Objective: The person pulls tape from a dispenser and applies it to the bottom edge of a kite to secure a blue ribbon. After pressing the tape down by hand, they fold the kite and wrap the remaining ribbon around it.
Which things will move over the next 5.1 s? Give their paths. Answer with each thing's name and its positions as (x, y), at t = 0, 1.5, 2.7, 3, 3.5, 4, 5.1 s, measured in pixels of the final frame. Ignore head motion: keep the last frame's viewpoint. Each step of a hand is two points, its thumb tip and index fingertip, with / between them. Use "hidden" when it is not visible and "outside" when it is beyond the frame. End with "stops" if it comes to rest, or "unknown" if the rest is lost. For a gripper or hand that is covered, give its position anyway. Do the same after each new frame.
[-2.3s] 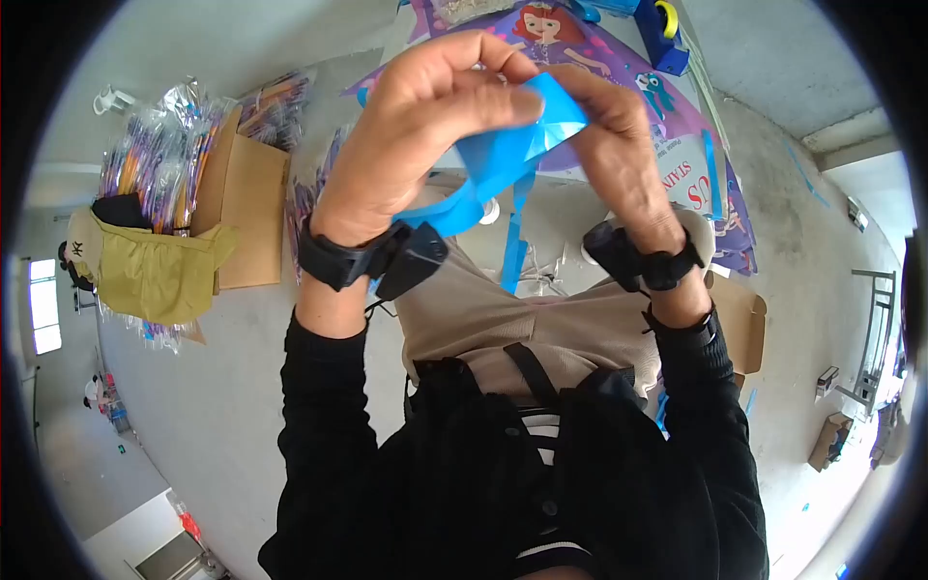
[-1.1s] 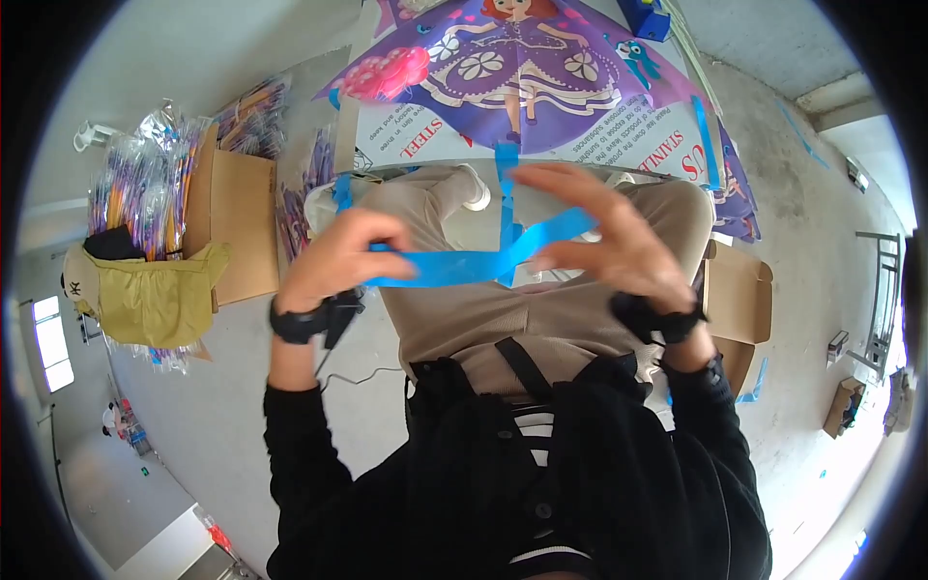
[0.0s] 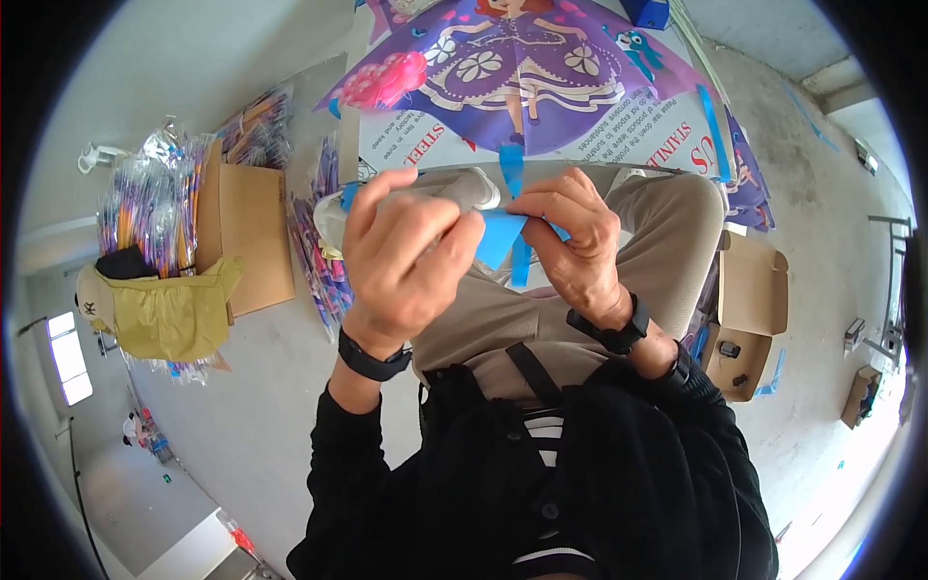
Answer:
blue ribbon strip: (497, 236) (539, 150) (542, 151) (541, 151) (541, 150) (541, 147) hidden
left hand: (467, 221)/(475, 220) (551, 185)/(555, 158) stops
right hand: (527, 224)/(517, 204) (554, 190)/(547, 193) (555, 191)/(546, 191) (554, 191)/(545, 190) (554, 191)/(545, 191) (563, 211)/(566, 210) outside

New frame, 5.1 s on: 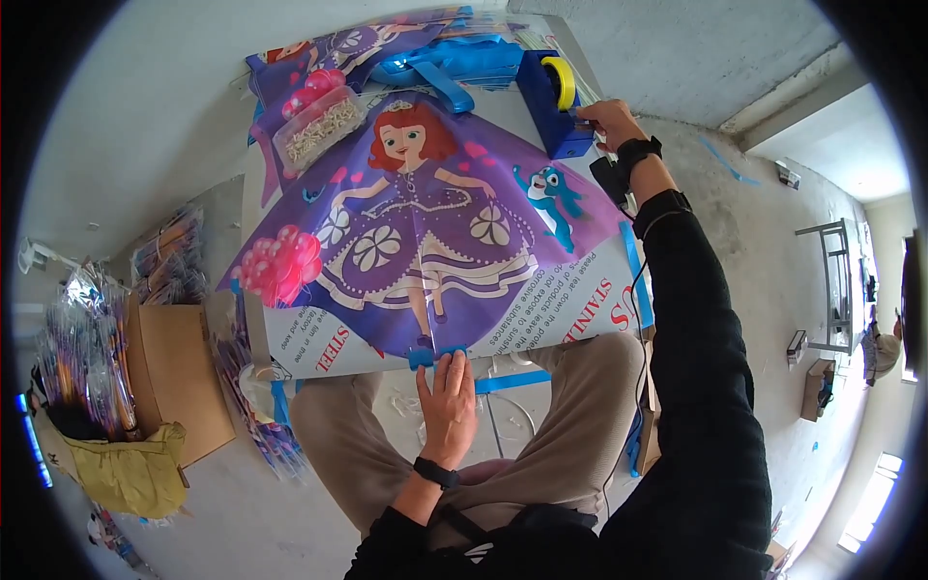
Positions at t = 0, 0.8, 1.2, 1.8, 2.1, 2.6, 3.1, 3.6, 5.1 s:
piece of clear tape: hidden hidden (585, 132) (586, 135) (585, 135) (585, 134) (605, 178) (458, 331) (446, 340)
right hand: (575, 108)/(585, 118) (599, 115)/(594, 115) (595, 129)/(594, 123) (590, 137)/(589, 135) (583, 140)/(584, 144) (590, 142)/(598, 135) (599, 166)/(609, 167) (460, 323)/(465, 315) (452, 345)/(456, 339)

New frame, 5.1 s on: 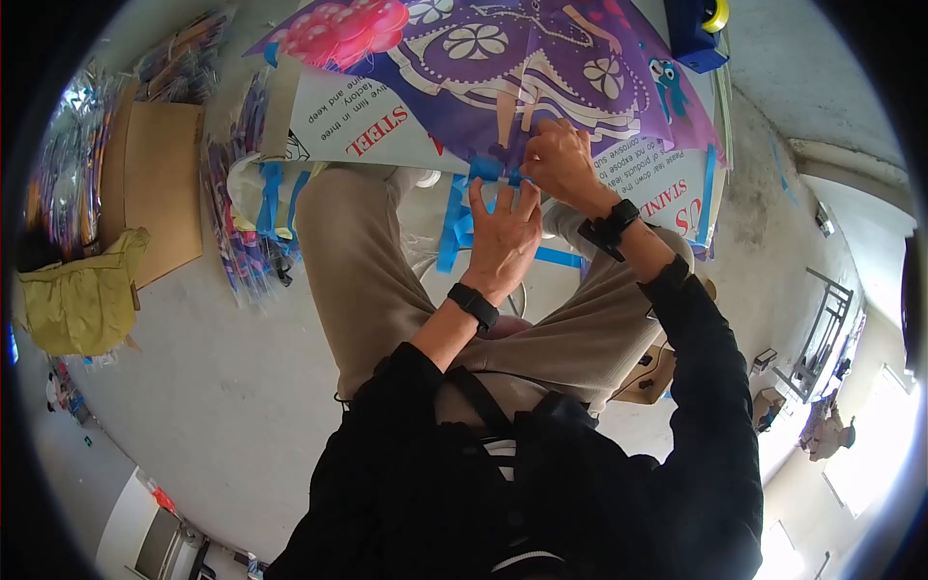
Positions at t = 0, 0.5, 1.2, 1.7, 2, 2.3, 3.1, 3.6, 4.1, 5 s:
blue ribbon strip: (512, 178) (513, 179) (523, 181) (527, 182) (524, 182) (524, 182) (530, 184) (551, 197) stops
piece of clear tape: (519, 162) (518, 163) (519, 163) (547, 163) (535, 169) (533, 170) (527, 173) (521, 172) (526, 169) (534, 169)
left hand: (528, 215)/(530, 203) (524, 215)/(529, 197) (514, 217)/(530, 189) (512, 216)/(529, 189) (511, 216)/(529, 189) (513, 215)/(529, 189) (518, 214)/(532, 189) (495, 193)/(505, 175) (512, 162)/(515, 157) (510, 161)/(513, 155)
right hand: (524, 170)/(530, 165) (525, 166)/(526, 156) (527, 164)/(536, 161) (554, 165)/(554, 157) (547, 175)/(545, 168) unknown

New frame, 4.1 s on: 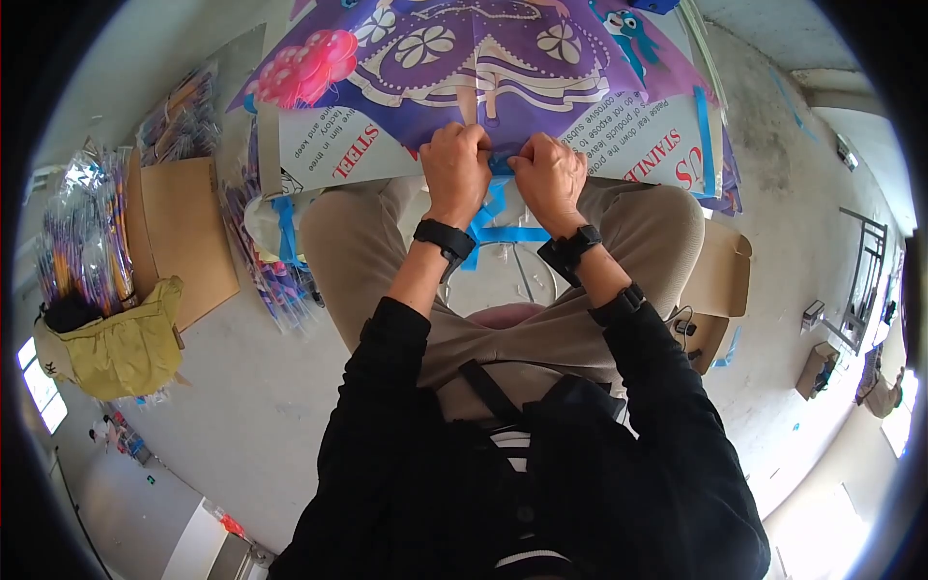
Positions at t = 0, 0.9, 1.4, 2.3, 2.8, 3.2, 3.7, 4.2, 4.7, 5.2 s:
piece of clear tape: (500, 155) (508, 153) (519, 149) (513, 146) stops
left hand: (485, 151)/(485, 145) (483, 151)/(482, 144) (500, 154)/(507, 146) stops
right hand: (515, 163)/(528, 162) (533, 153)/(539, 146) (532, 147)/(537, 143) (520, 143)/(524, 137) stops

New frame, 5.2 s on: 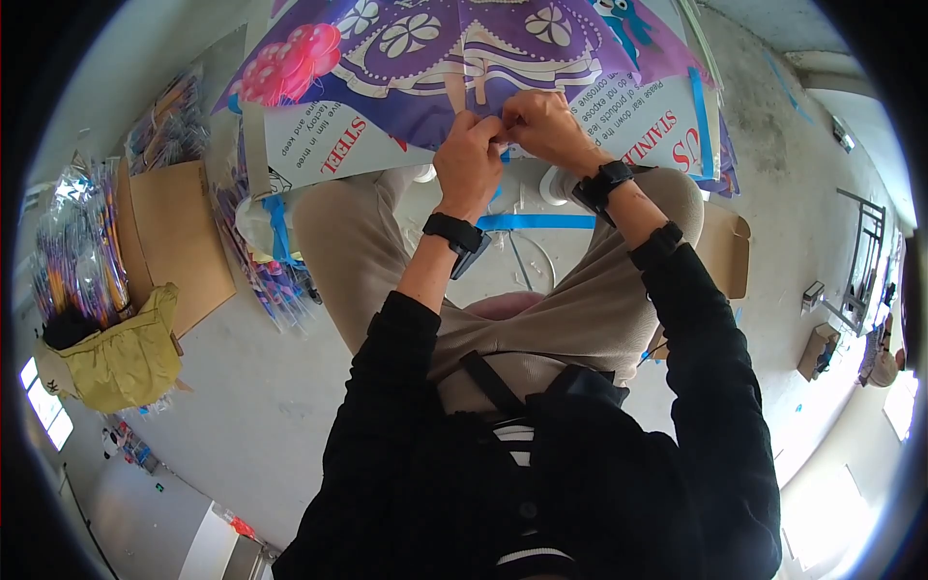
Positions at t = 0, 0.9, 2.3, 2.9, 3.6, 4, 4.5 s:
right hand: (505, 129)/(511, 122) (509, 127)/(513, 122) (509, 139)/(503, 138) (503, 140)/(503, 137) (509, 141)/(501, 140) (509, 140)/(502, 138) (510, 127)/(506, 126)

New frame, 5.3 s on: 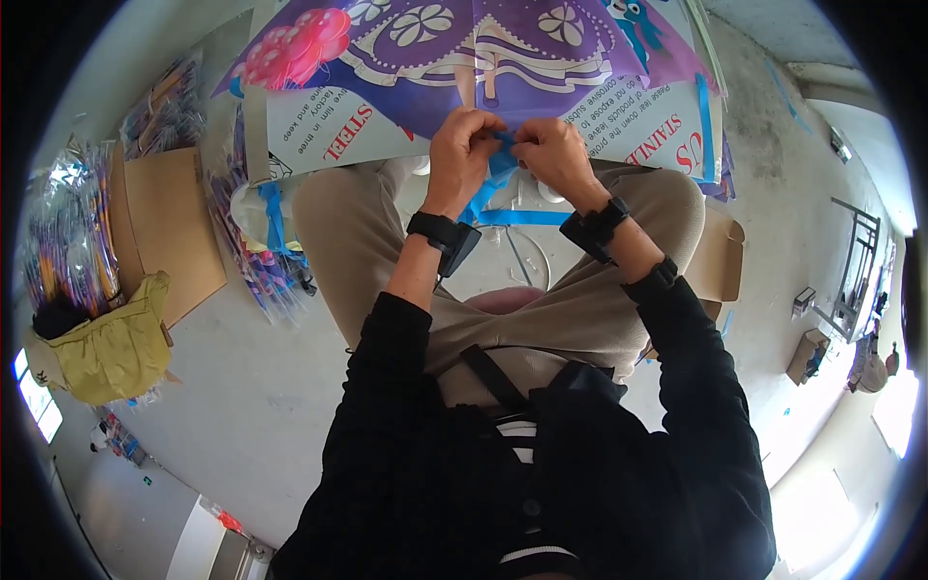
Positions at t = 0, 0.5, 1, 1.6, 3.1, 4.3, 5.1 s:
blue ribbon strip: (502, 162) (497, 161) (497, 161) (497, 190) (569, 439) (541, 442) (516, 458)
piece of clear tape: (503, 136) (477, 114) (501, 104) (500, 102) (499, 427) (491, 378) (500, 388)
left hand: (493, 143)/(500, 124) (453, 107)/(457, 93) (503, 109)/(495, 93) (502, 108)/(492, 96) (499, 426)/(491, 427) (479, 387)/(491, 380) (489, 416)/(486, 409)
right hand: (519, 149)/(516, 142) (517, 153)/(515, 149) (518, 153)/(516, 148) (510, 201)/(512, 200) (553, 370)/(561, 368) (548, 382)/(564, 362) (536, 374)/(539, 389)

